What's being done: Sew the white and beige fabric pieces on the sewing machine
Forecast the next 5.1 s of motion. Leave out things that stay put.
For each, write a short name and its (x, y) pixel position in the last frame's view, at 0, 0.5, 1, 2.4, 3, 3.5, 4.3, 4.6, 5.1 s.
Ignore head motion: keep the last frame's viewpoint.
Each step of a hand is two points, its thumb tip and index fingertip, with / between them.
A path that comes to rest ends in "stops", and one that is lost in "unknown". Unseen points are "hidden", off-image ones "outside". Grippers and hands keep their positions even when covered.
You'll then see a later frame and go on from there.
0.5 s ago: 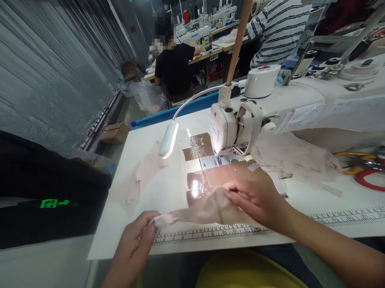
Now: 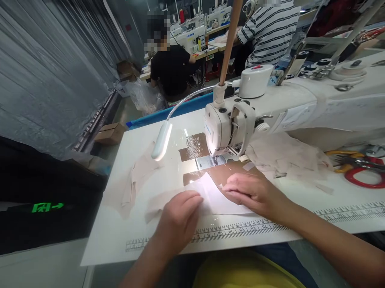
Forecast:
white and beige fabric piece: (202, 197) (206, 191) (193, 188) (192, 183) (190, 182) (187, 187) (186, 185) (192, 189) (199, 195)
left hand: (197, 206)/(206, 200) (217, 199)/(207, 174) (219, 207)/(217, 181) (231, 211)/(220, 180) (211, 210)/(202, 182) (186, 216)/(182, 192) (196, 229)/(193, 200) (189, 209)/(196, 204) (210, 201)/(200, 174)
right hand: (231, 191)/(223, 193) (262, 211)/(250, 207) (253, 198)/(238, 189) (237, 188)/(225, 178) (234, 183)/(227, 173) (234, 186)/(227, 170) (232, 188)/(225, 172) (216, 190)/(208, 192) (217, 205)/(203, 182)

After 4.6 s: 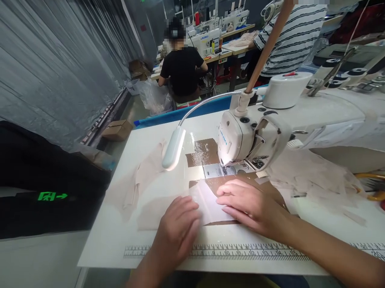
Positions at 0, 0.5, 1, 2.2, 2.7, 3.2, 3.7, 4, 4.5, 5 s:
white and beige fabric piece: (199, 200) (204, 206) (205, 206) (194, 206) (188, 213) (146, 175) stops
white and beige fabric piece: hidden hidden hidden hidden hidden hidden hidden (297, 174) (294, 217) (233, 247)
left hand: (195, 222)/(203, 218) (217, 214)/(207, 183) (222, 224)/(203, 177) (159, 234)/(166, 221) (139, 240)/(146, 244) (123, 197)/(121, 188) (144, 205)/(143, 190) (173, 207)/(173, 192) (243, 210)/(276, 240) (219, 223)/(235, 220)
right hand: (227, 205)/(217, 206) (225, 220)/(210, 193) (231, 223)/(216, 190) (256, 213)/(246, 210) (219, 192)/(220, 199) (166, 156)/(165, 151) (240, 226)/(230, 223) (298, 178)/(296, 182) (303, 269)/(300, 284) (272, 260)/(248, 224)

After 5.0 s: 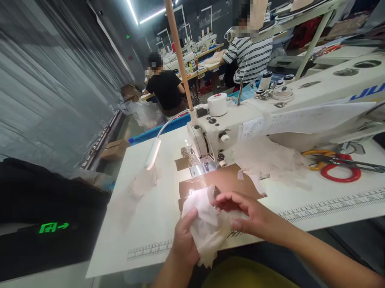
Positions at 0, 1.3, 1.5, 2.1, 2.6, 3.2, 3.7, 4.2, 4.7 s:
white and beige fabric piece: (208, 222) (198, 181) (199, 178) (201, 171) (200, 171) (200, 173) (200, 173) (199, 172) (194, 161)
left hand: (198, 207)/(209, 203) (200, 190)/(202, 179) (198, 187)/(201, 175) (204, 171)/(205, 171) (201, 167)/(200, 172) (200, 169)/(201, 170) (200, 168)/(203, 167) (200, 167)/(202, 167) (200, 170)/(205, 167)
right hand: (230, 222)/(219, 204) (224, 186)/(219, 191) (220, 179)/(213, 183) (224, 177)/(212, 177) (221, 174)/(212, 176) (219, 175)/(210, 174) (220, 175)/(209, 174) unknown

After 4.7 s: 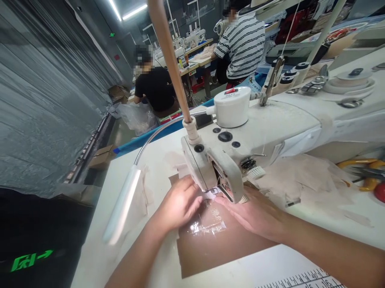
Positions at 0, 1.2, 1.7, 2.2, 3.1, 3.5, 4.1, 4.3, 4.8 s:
white and beige fabric piece: (194, 182) (187, 176) (185, 172) (186, 171) (223, 239) (223, 228) (218, 226) (203, 228) (199, 231)
left hand: (203, 198)/(209, 191) (215, 216)/(215, 199) (214, 213)/(215, 193) (204, 204)/(203, 185) (227, 255)/(222, 221) (223, 237)/(215, 206) (217, 240)/(211, 207) (190, 255)/(187, 220) (153, 249)/(165, 244)
right hand: (226, 201)/(218, 203) (230, 201)/(215, 199) (227, 198)/(216, 201) (225, 199)/(215, 199) (231, 220)/(223, 223) (231, 211)/(220, 214) (228, 218)/(215, 205) (242, 243)/(228, 218) (288, 245)/(277, 254)

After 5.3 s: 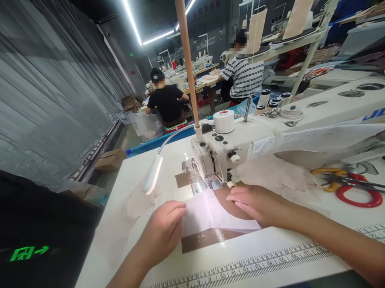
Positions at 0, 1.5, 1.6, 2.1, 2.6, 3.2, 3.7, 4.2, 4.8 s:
white and beige fabric piece: (202, 214) (218, 212) (218, 212) (217, 212) (217, 212) (217, 209) (216, 209) (216, 206) (216, 203)
left hand: (179, 218)/(190, 214) (214, 207)/(215, 198) (215, 209)/(216, 196) (214, 209)/(216, 197) (215, 209)/(216, 198) (216, 213)/(217, 195) (212, 210)/(218, 196) (212, 209)/(213, 200) (214, 209)/(216, 201)
right hand: (238, 201)/(240, 210) (223, 196)/(223, 203) (223, 197)/(222, 202) (223, 196)/(221, 200) (225, 195)/(223, 201) (223, 196)/(221, 200) (226, 197)/(225, 203) (228, 197)/(218, 198) (230, 197)/(217, 197)

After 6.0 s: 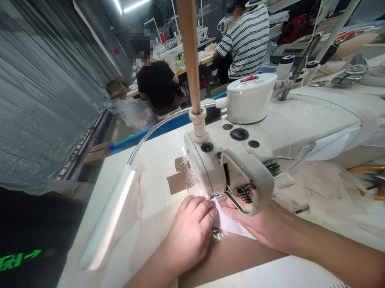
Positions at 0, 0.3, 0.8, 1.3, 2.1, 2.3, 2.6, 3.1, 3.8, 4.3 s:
white and beige fabric piece: (219, 216) (220, 216) (211, 208) (202, 197) (193, 189) (191, 188) (190, 190) (189, 197) (189, 200) (190, 200)
left hand: (211, 222)/(220, 216) (209, 220)/(221, 213) (205, 213)/(212, 214) (208, 216)/(214, 218) (202, 212)/(214, 206) (201, 210)/(214, 203) (208, 217)/(220, 208) (221, 216)/(220, 223) (236, 223)/(234, 227) (237, 230)/(234, 231)
right hand: (239, 213)/(219, 207) (237, 213)/(217, 205) (242, 214)/(218, 206) (238, 217)/(217, 210) (237, 216)/(218, 208) (239, 215)/(223, 213) (243, 218)/(238, 228) (268, 248)/(245, 243) (265, 249)/(244, 242) (265, 249)/(243, 241)

